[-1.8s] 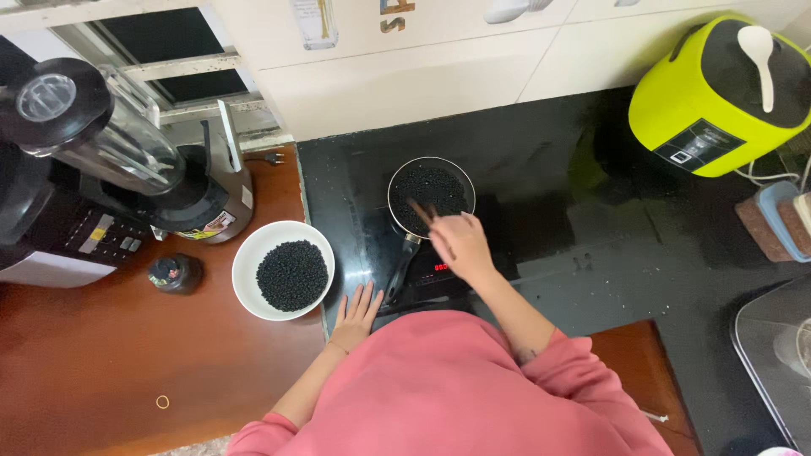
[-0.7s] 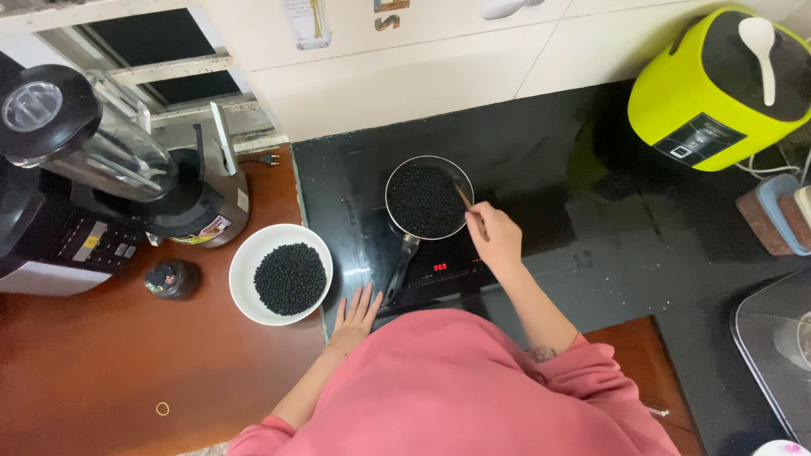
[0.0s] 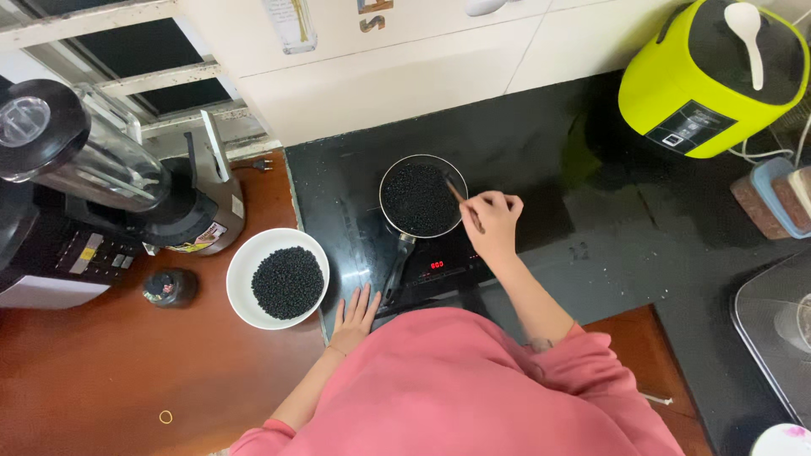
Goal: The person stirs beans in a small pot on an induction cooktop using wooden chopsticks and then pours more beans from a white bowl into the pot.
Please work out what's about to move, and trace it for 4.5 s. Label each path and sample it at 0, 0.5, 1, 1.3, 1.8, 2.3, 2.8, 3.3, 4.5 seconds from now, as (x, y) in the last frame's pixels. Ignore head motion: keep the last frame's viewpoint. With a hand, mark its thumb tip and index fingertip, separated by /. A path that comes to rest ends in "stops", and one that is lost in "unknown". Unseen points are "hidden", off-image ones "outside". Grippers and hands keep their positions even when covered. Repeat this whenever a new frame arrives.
wooden chopsticks: (464, 204) (415, 231) (436, 199) (418, 230) (469, 229) (457, 225) (459, 220) (472, 210) (419, 236)
right hand: (459, 211)/(462, 211) (415, 238)/(416, 238) (430, 205)/(433, 205) (421, 232)/(423, 234) (468, 232)/(471, 238) (453, 228)/(457, 231) (454, 227)/(458, 228) (469, 219)/(469, 221) (421, 246)/(421, 243)

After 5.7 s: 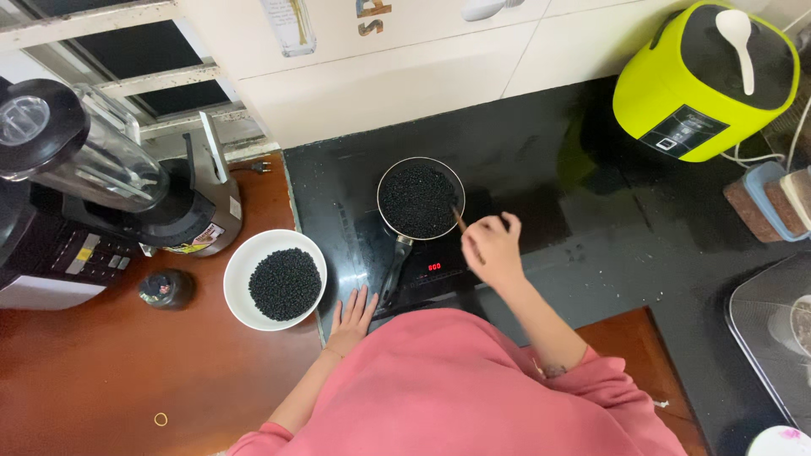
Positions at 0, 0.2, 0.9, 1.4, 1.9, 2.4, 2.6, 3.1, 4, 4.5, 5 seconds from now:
wooden chopsticks: (468, 233) (435, 249) (422, 229) (429, 240) (471, 237) (500, 249) (499, 247) (502, 244) (526, 256) stops
white ceramic bowl: (275, 280) (275, 280) (275, 280) (275, 280) (280, 279) (277, 280) (276, 279) (291, 264) (384, 186) (394, 181) (399, 177)
left hand: (385, 338)/(380, 300) (384, 338)/(380, 300) (385, 338)/(380, 299) (384, 342)/(380, 300) (278, 317)/(285, 312) (295, 317)/(287, 313) (296, 318)/(286, 311) (308, 305)/(292, 288) (378, 213)/(346, 188) (394, 212)/(365, 175) (401, 210)/(373, 169)
right hand: (465, 243)/(466, 245) (433, 257)/(436, 258) (422, 242)/(417, 234) (430, 251)/(429, 248) (479, 247)/(474, 250) (511, 257)/(505, 261) (508, 253)/(502, 256) (517, 253)/(509, 257) (543, 267)/(534, 270) stops

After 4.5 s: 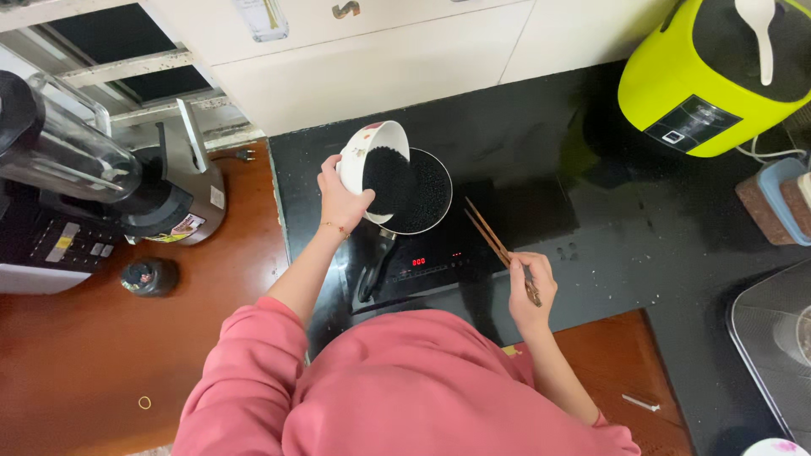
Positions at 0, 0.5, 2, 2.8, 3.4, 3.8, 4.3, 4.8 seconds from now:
wooden chopsticks: (503, 252) (503, 254) (399, 233) (422, 243) (422, 218) (427, 206) stops
white ceramic bowl: (374, 171) (378, 167) (399, 154) (387, 156) (300, 213) (262, 282) (235, 294) (231, 298)
left hand: (370, 203)/(341, 165) (376, 202)/(348, 158) (384, 209)/(371, 158) (377, 205)/(357, 158) (279, 241)/(257, 234) (239, 309)/(217, 307) (209, 319)/(205, 325) (230, 366)/(240, 375)
right hand: (521, 265)/(510, 266) (518, 266)/(510, 267) (393, 254)/(394, 242) (418, 260)/(416, 252) (418, 225)/(415, 224) (424, 215)/(425, 215) (417, 215)/(416, 215) (426, 213)/(428, 215)

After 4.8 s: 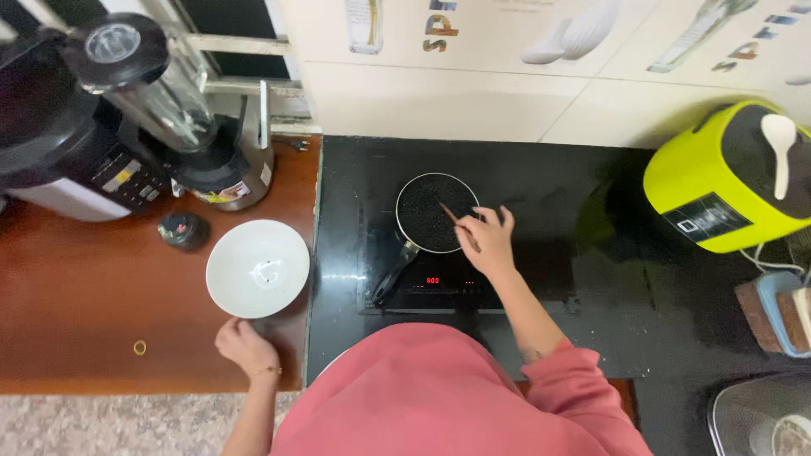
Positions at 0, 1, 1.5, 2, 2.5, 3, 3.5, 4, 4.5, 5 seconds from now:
wooden chopsticks: (459, 225) (462, 229) (456, 243) (473, 227) (460, 249) (483, 212) (476, 251) (476, 216) (461, 247) (479, 214)
left hand: (242, 330)/(249, 341) (320, 316)/(290, 306) (320, 316)/(290, 305) (320, 317)/(291, 305) (322, 315)/(295, 303) (356, 302)/(341, 281) stops
right hand: (458, 235)/(458, 237) (464, 235)/(463, 235) (457, 249)/(456, 250) (474, 230)/(474, 234) (460, 257)/(459, 256) (479, 215)/(480, 217) (476, 264)/(470, 260) (475, 222)/(471, 218) (460, 260)/(456, 255) (480, 220)/(478, 219)

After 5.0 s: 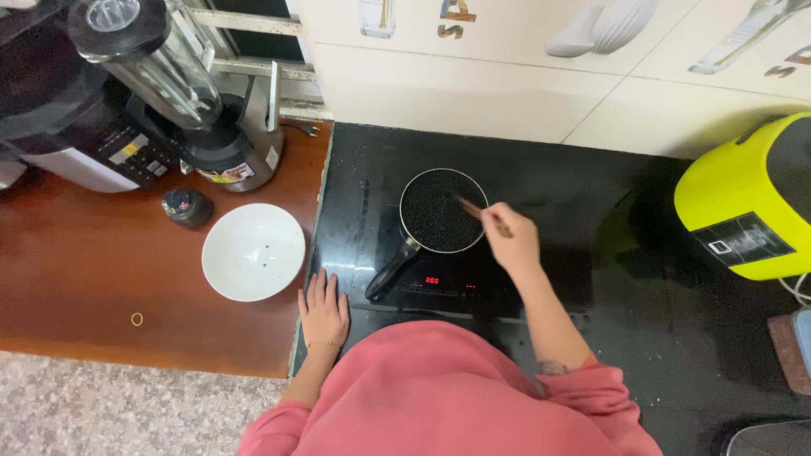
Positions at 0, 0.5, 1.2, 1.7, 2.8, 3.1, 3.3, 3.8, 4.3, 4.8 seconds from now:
wooden chopsticks: (483, 215) (454, 236) (472, 206) (445, 244) (450, 222) (467, 258) (441, 241) (444, 248) (485, 228) (445, 249)
right hand: (484, 222)/(481, 221) (453, 243)/(453, 247) (468, 219)/(469, 215) (445, 255)/(446, 255) (447, 235)/(448, 231) (464, 265)/(465, 267) (440, 251)/(439, 248) (445, 258)/(444, 255) (483, 236)/(485, 239) (447, 255)/(446, 255)

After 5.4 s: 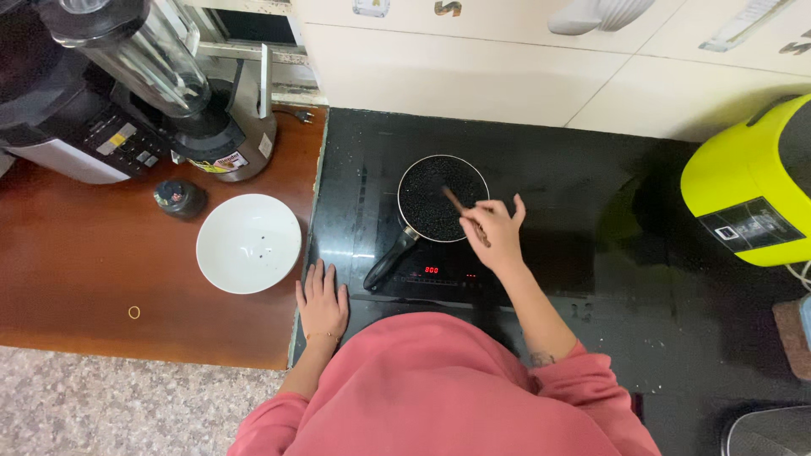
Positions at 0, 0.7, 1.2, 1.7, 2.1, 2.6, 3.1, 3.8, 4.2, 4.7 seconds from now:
wooden chopsticks: (466, 215) (482, 207) (457, 230) (494, 209) (467, 233) (491, 221) (466, 240) (460, 203) (488, 223) (478, 208)
right hand: (461, 222)/(464, 221) (479, 209)/(480, 210) (457, 236)/(459, 239) (492, 209)/(496, 213) (465, 241)/(468, 242) (491, 225)/(493, 226) (467, 245)/(469, 249) (458, 205)/(461, 213) (488, 230)/(487, 232) (475, 209)/(475, 213)

